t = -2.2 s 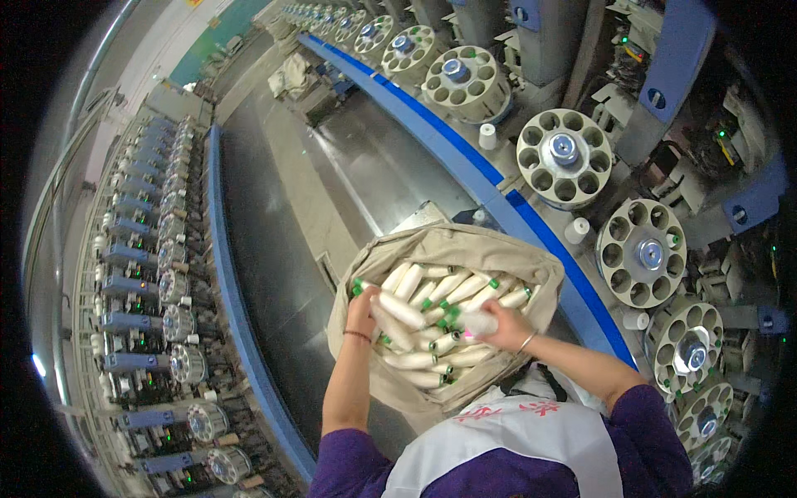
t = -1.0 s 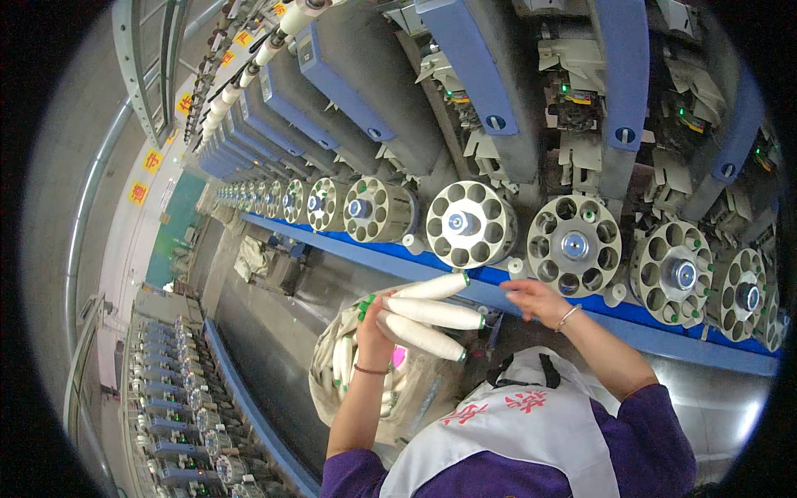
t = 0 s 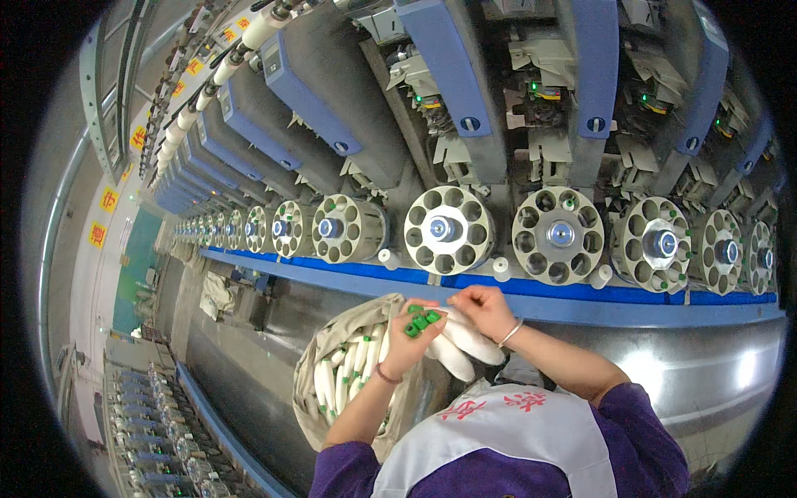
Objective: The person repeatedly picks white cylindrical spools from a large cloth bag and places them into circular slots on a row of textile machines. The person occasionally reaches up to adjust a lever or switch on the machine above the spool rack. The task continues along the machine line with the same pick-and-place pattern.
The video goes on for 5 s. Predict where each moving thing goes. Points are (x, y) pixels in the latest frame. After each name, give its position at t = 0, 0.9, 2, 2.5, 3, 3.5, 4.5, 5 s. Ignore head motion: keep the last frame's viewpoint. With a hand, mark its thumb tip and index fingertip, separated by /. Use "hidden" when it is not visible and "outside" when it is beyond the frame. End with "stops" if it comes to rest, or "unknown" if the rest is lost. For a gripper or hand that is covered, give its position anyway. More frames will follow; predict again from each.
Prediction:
bunch of white yarn spools with green tips: (451, 337) (573, 228) (519, 278) (562, 268) (542, 255) hidden hidden hidden
bunch of white yarn spools with green tips: hidden hidden hidden hidden hidden hidden (321, 418) (349, 388)
left hand: (440, 324)/(442, 315) (581, 216)/(572, 211) (493, 229)/(501, 236) (559, 240)/(555, 240) (548, 228)/(549, 238) (557, 212)/(556, 219) (307, 423)/(312, 425) (319, 394)/(325, 391)
right hand: (458, 298)/(455, 295) (588, 207)/(588, 214) (570, 274)/(569, 272) (584, 252)/(581, 257) (556, 266)/(559, 266) (593, 189)/(594, 189) (362, 319)/(366, 315) (385, 351)/(376, 349)

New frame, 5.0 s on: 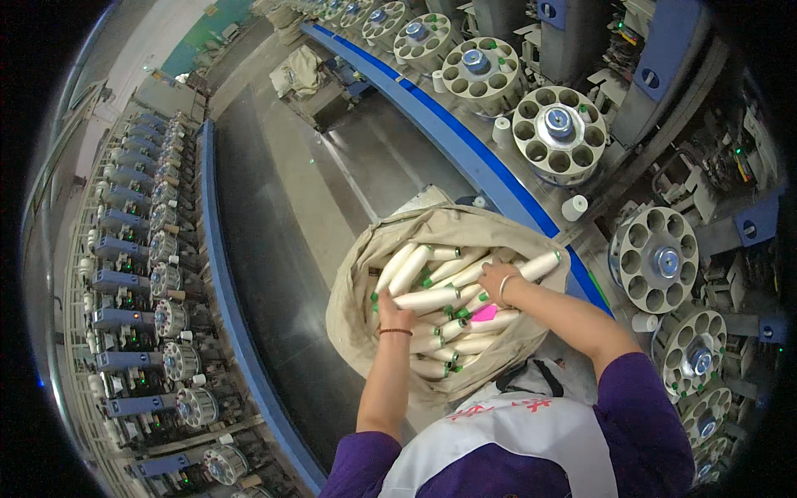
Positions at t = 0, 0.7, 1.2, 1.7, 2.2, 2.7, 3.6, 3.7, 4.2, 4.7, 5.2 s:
bunch of white yarn spools with green tips: (423, 300) (521, 277) (539, 214) (548, 237) (652, 265) (654, 260) (640, 261) (644, 272) (669, 261) hidden hidden
left hand: (382, 284)/(389, 281) (516, 242)/(521, 236) (513, 156)/(523, 161) (551, 194)/(555, 194) (659, 241)/(651, 227) (673, 207)/(672, 226) (662, 236)/(658, 241) (668, 259)/(664, 259) (698, 257)/(691, 258) (722, 258)/(714, 264) (632, 256)/(641, 242)
right hand: (497, 295)/(487, 281) (512, 209)/(499, 175) (629, 225)/(618, 212) (586, 229)/(589, 240) (686, 264)/(678, 263) (685, 300)/(673, 300) (650, 293)/(651, 285) (654, 290)/(653, 285) (677, 273)/(677, 275) (701, 264)/(701, 269) (670, 271)/(672, 272)

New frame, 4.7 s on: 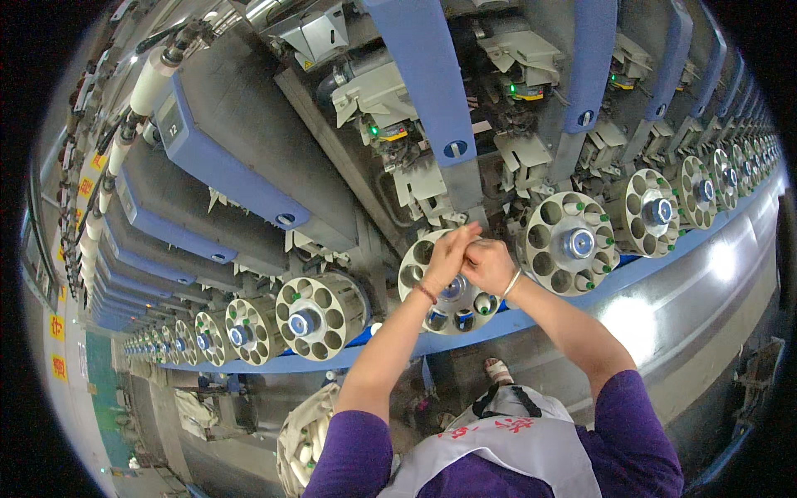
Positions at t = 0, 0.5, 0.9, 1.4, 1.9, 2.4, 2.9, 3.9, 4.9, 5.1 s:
bunch of white yarn spools with green tips: hidden hidden hidden (311, 468) (298, 476) (252, 453) (240, 420) (261, 386) (267, 363) (279, 358)
left hand: (462, 223)/(475, 219) (431, 318)/(425, 300) (342, 458)/(343, 458) (300, 482)/(304, 482) (283, 482)/(287, 479) (236, 449)/(237, 438) (212, 419)/(216, 407) (251, 371)/(251, 360) (243, 338)/(248, 337) (262, 341)/(267, 336)
right hand: (458, 257)/(465, 256) (461, 280)/(465, 276) (346, 381)/(340, 375) (346, 430)/(335, 423) (336, 420)/(334, 411) (230, 427)/(244, 431) (249, 379)/(249, 369) (268, 368)/(271, 369) (318, 330)/(321, 339) (306, 349)/(305, 335)

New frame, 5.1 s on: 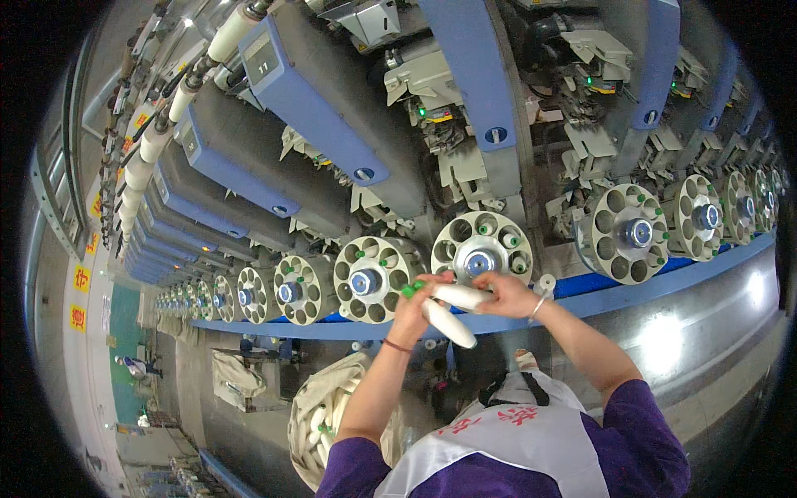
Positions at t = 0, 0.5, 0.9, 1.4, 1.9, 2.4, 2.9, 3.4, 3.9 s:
bunch of white yarn spools with green tips: (447, 309) (487, 302) (443, 308) (446, 310) (456, 295) hidden hidden hidden hidden
white yarn spool with green tip: hidden hidden hidden hidden hidden (516, 262) (521, 261) (529, 276) (524, 263)
left hand: (433, 285)/(438, 279) (486, 274)/(484, 269) (403, 275)/(411, 273) (402, 288)/(413, 288) (456, 279)/(459, 278) (469, 255)/(470, 249) (445, 361)/(446, 359) (525, 284)/(539, 303) (478, 392)/(477, 388)
right hand: (483, 298)/(482, 281) (500, 271)/(499, 274) (491, 314)/(492, 322) (485, 305)/(491, 311) (473, 298)/(475, 296) (486, 219)/(493, 217) (531, 268)/(532, 260) (542, 301)/(540, 292) (536, 272)/(527, 254)

